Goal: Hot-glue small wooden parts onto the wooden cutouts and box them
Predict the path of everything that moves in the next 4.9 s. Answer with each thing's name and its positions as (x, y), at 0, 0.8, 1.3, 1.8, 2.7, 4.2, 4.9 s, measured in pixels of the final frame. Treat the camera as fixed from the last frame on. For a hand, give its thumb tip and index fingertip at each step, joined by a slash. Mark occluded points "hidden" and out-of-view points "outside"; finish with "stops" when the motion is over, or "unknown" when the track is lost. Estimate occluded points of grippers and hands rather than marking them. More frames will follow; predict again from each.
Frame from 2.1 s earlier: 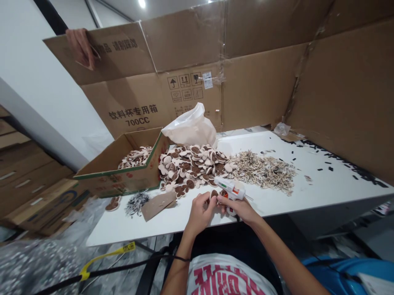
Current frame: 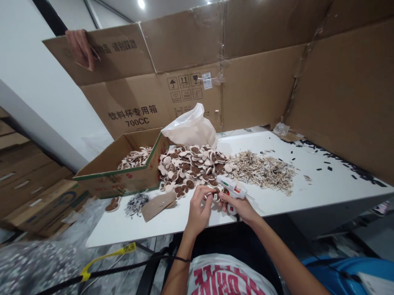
left hand: (211, 196)/(216, 191) (214, 197)/(216, 198) (213, 196)/(215, 199) (213, 196)/(213, 198) (217, 197)/(215, 207) (215, 194)/(212, 204) (218, 198)/(215, 201)
right hand: (219, 194)/(219, 200) (219, 194)/(220, 205) (218, 196)/(219, 207) (218, 196)/(219, 208) (219, 196)/(219, 207) (217, 192)/(218, 201) (220, 189)/(220, 195)

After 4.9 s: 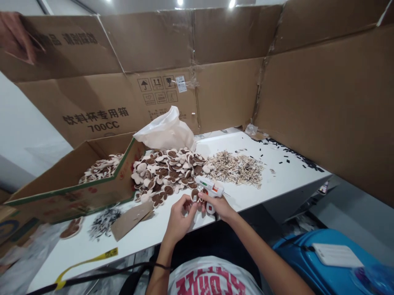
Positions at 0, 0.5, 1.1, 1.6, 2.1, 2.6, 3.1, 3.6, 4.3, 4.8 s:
brown and cream wooden cutout: (195, 195) (195, 196) (195, 195) (193, 197) (192, 199) (192, 198) (192, 198) (191, 198) (32, 171) hidden
left hand: (196, 204)/(195, 207) (196, 204)/(194, 209) (194, 203)/(194, 209) (193, 201)/(190, 213) (193, 200)/(189, 213) (192, 199)/(189, 212) (192, 199)/(189, 212) (192, 200)/(188, 212) (54, 170)/(15, 178) (180, 185)/(180, 189)
right hand: (198, 194)/(199, 200) (199, 195)/(200, 203) (199, 194)/(198, 203) (197, 197)/(199, 207) (195, 200)/(197, 207) (196, 200)/(197, 206) (196, 199)/(197, 205) (196, 199)/(198, 206) (202, 190)/(201, 196) (207, 186)/(209, 189)

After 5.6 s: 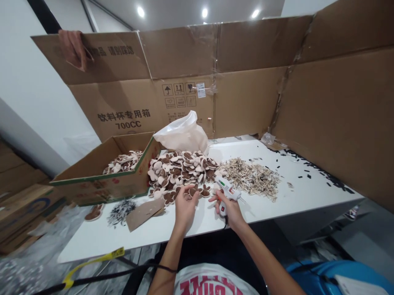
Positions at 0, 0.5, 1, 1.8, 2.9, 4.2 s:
white hot glue gun: (231, 190) (223, 196) (220, 198) (220, 198) (232, 192) (236, 190)
brown and cream wooden cutout: (191, 192) (190, 191) (192, 192) (193, 192) (208, 196) (203, 194)
left hand: (198, 191)/(194, 187) (194, 194)/(187, 190) (195, 196)/(189, 192) (194, 196)/(189, 192) (208, 203)/(204, 199) (204, 199)/(199, 198)
right hand: (217, 190)/(216, 194) (211, 200)/(210, 211) (212, 207)/(211, 218) (212, 207)/(211, 218) (218, 192)/(216, 196) (218, 191)/(219, 196)

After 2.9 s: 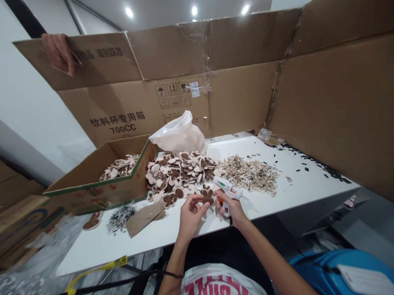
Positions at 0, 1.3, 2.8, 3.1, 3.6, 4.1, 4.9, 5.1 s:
white hot glue gun: (231, 190) (235, 189) (250, 186) (252, 188) (250, 187) (242, 189) (239, 193) (238, 193)
brown and cream wooden cutout: (207, 197) (203, 194) (229, 196) (231, 195) (230, 196) (223, 198) (217, 201) (216, 202)
left hand: (208, 203)/(203, 199) (203, 200)/(198, 199) (216, 195)/(216, 193) (217, 193)/(221, 191) (221, 181)/(226, 179) (211, 179)/(210, 179) (222, 204)/(219, 203) (222, 205)/(220, 204)
right hand: (217, 192)/(215, 196) (218, 190)/(218, 195) (232, 189)/(235, 192) (234, 190)/(237, 193) (232, 190)/(235, 193) (226, 192)/(229, 196) (222, 199)/(221, 198) (220, 199)/(221, 201)

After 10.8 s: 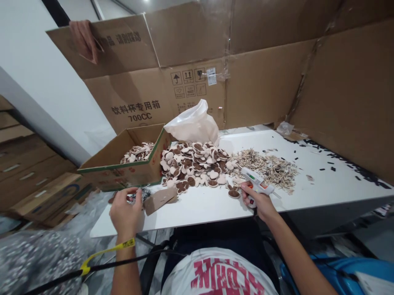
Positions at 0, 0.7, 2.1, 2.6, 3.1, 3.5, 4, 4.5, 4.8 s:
left hand: (140, 190)/(139, 191) (238, 189)/(240, 187) (236, 189)/(234, 189) (233, 188)/(234, 191) (228, 183)/(228, 188) (178, 177)/(178, 182) (141, 180)/(141, 186) (235, 184)/(235, 183) (240, 183)/(237, 185)

